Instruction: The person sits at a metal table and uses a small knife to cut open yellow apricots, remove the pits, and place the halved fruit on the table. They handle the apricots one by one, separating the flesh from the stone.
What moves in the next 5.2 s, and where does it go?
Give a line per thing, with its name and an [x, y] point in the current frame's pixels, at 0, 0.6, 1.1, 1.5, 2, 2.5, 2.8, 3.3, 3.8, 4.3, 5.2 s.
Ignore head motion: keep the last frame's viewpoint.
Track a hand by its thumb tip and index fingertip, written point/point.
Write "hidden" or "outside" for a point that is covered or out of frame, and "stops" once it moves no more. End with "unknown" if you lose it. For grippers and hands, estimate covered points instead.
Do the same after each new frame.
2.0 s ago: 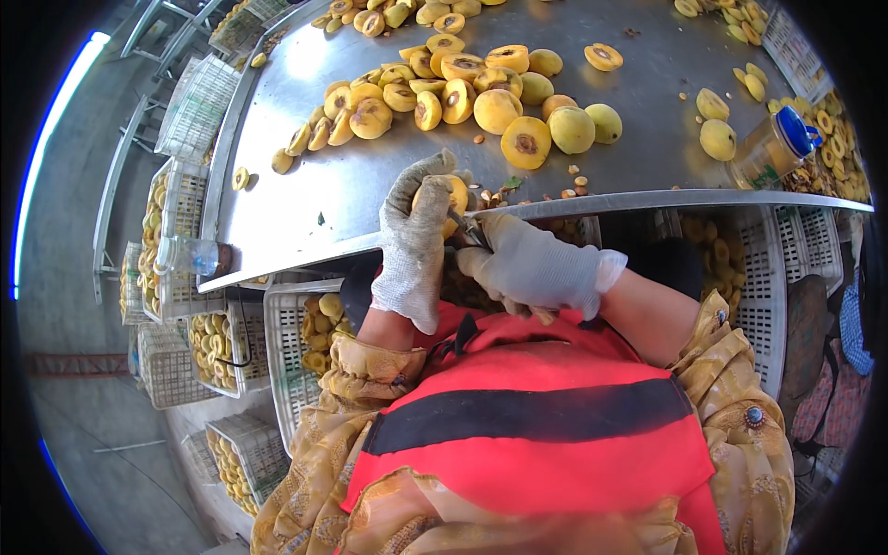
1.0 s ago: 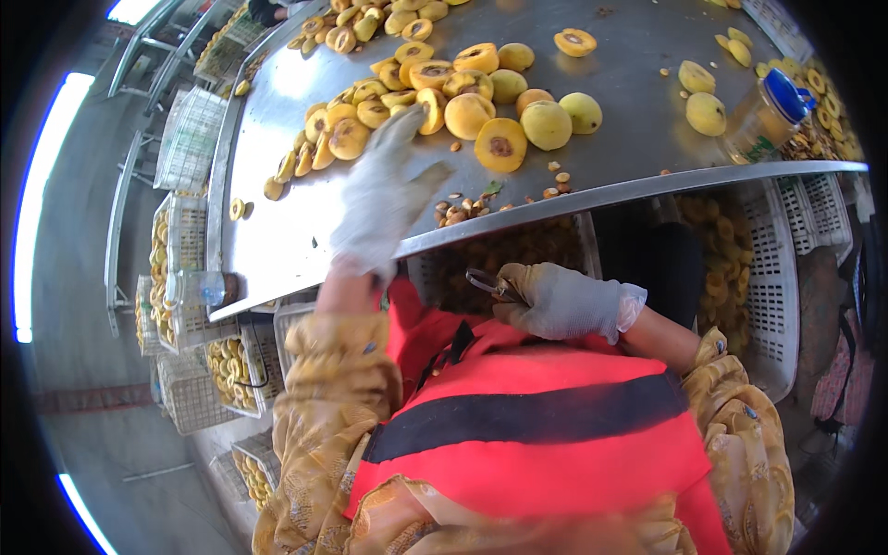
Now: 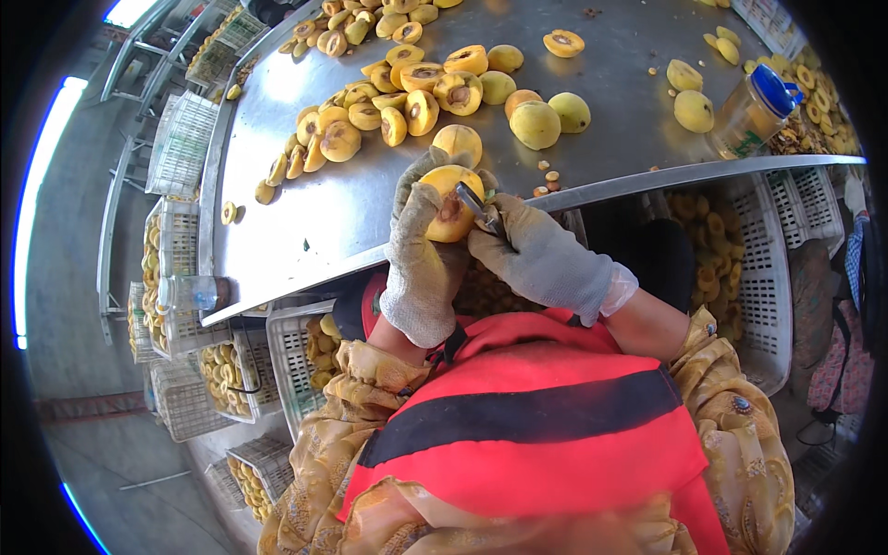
small metal pitting knife: [481, 212] [468, 242] [448, 262] [487, 196] [531, 122] [475, 160] [464, 171] [472, 155] [478, 172] [503, 132] [445, 237]
yellow apricot half: [450, 203] [449, 215] [424, 213] hidden hidden hidden hidden hidden hidden hidden hidden
pale yellow apricot: [534, 123] [534, 123] [534, 123] [534, 123] [516, 167] [449, 200] [450, 197] [440, 197] [427, 218] [396, 229] [389, 233]
pale yellow apricot half: hidden hidden hidden hidden hidden hidden hidden hidden [445, 196] [518, 181] [522, 175]
left hand: [417, 188]/[436, 157] [433, 193]/[452, 175] [372, 189]/[413, 173] [279, 310]/[254, 296] [407, 214]/[435, 190] [433, 192]/[447, 167] [407, 184]/[452, 166] [388, 200]/[426, 166] [374, 176]/[469, 199] [334, 221]/[400, 182] [391, 219]/[391, 193]
right hand: [473, 242]/[480, 224] [458, 282]/[469, 294] [455, 310]/[463, 315] [532, 184]/[540, 153] [513, 164]/[511, 129] [452, 237]/[457, 167] [442, 248]/[440, 160] [434, 249]/[433, 161] [466, 243]/[428, 151] [506, 170]/[511, 146] [442, 289]/[458, 279]

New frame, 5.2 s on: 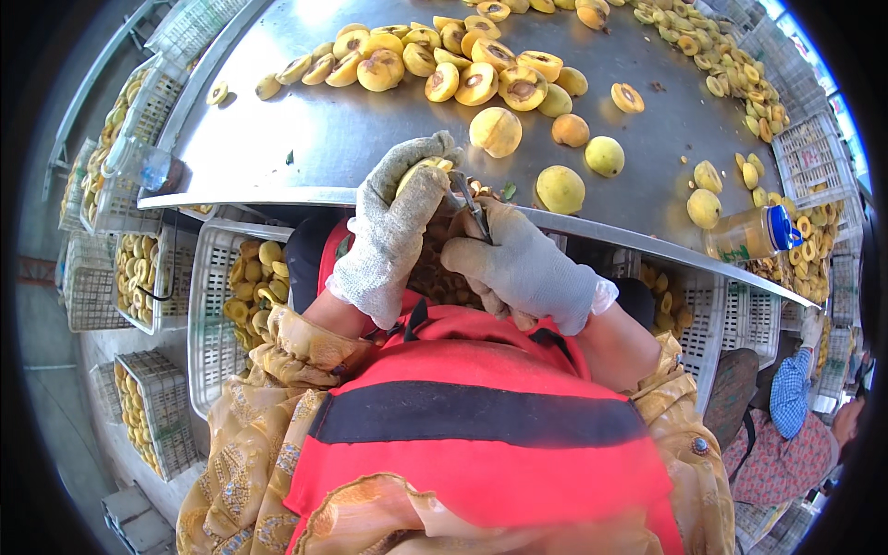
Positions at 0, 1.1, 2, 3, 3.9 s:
small metal pitting knife: [472, 211] [480, 214] [473, 254] [593, 240] [520, 220]
pale yellow apricot half: [559, 190] [559, 190] [559, 190] [520, 164] [453, 178]
left hand: [437, 168]/[444, 142] [454, 196]/[446, 140] [394, 132]/[423, 131] [493, 113]/[543, 131] [453, 183]/[437, 142]
right hand: [452, 261]/[460, 258] [445, 254]/[451, 269] [476, 314]/[490, 308] [560, 267]/[583, 275] [493, 248]/[516, 252]

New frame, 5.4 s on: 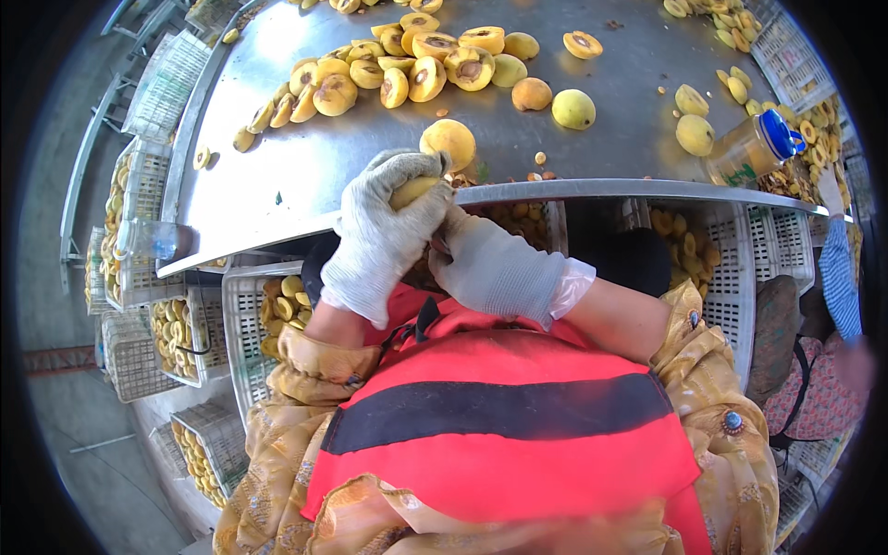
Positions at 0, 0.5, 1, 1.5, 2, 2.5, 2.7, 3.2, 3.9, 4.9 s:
small metal pitting knife: [440, 241] [432, 237] [440, 239] [453, 248] [554, 248] [536, 170] [482, 152] [493, 139] [500, 124] hidden
pale yellow apricot half: [418, 191] [434, 209] [442, 208] [320, 207] hidden hidden hidden hidden hidden hidden
orange-yellow apricot: [447, 144] [447, 144] [447, 144] [447, 144] [447, 144] [407, 176] [420, 185] [435, 178] [451, 149] hidden
left hand: [441, 185]/[433, 165] [435, 191]/[445, 183] [447, 167]/[461, 169] [290, 174]/[325, 159] [448, 149]/[437, 96] [413, 156]/[435, 128] [474, 217]/[429, 112] [490, 228]/[441, 141] [491, 205]/[437, 126] [389, 175]/[362, 142]
right hand: [422, 254]/[419, 220] [414, 274]/[440, 281] [421, 276]/[449, 283] [439, 298]/[472, 293] [554, 185]/[540, 251] [501, 172]/[515, 173] [440, 183]/[462, 158] [449, 204]/[467, 138] [453, 167]/[467, 129] [371, 248]/[363, 220]

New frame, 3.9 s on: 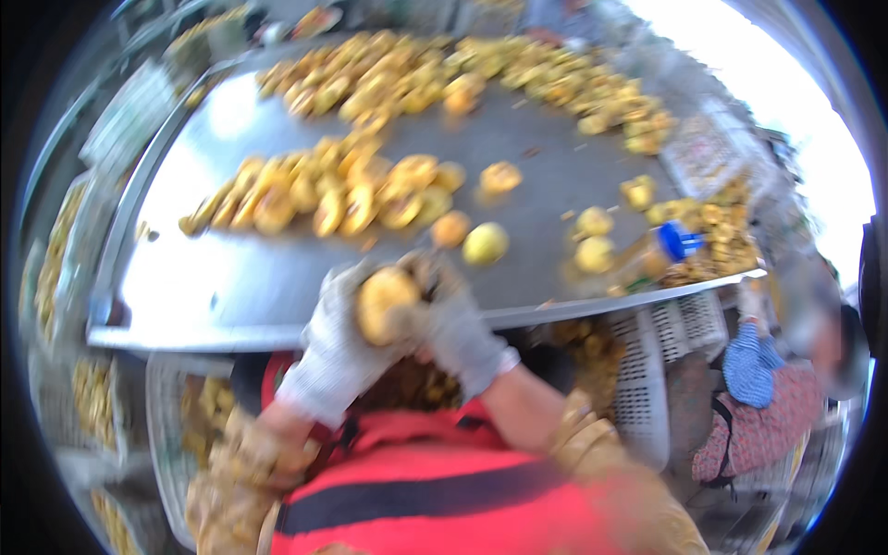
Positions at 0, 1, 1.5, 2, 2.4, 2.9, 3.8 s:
small metal pitting knife: [426, 275] hidden hidden [394, 276] [388, 325] [349, 332] [348, 353]
orange-yellow apricot: [388, 305] hidden hidden [297, 309] [288, 333] [307, 320] [312, 337]
left hand: [413, 339]/[373, 270] [324, 302]/[303, 267] [369, 284]/[340, 247] [240, 292]/[297, 271] [231, 328]/[283, 276] [311, 340]/[295, 279] [347, 347]/[315, 302]
right hand: [385, 312]/[398, 275] [321, 381]/[317, 359] [296, 294]/[318, 259] [404, 292]/[405, 274] [362, 357]/[371, 342] [341, 361]/[350, 328] [337, 392]/[336, 389]

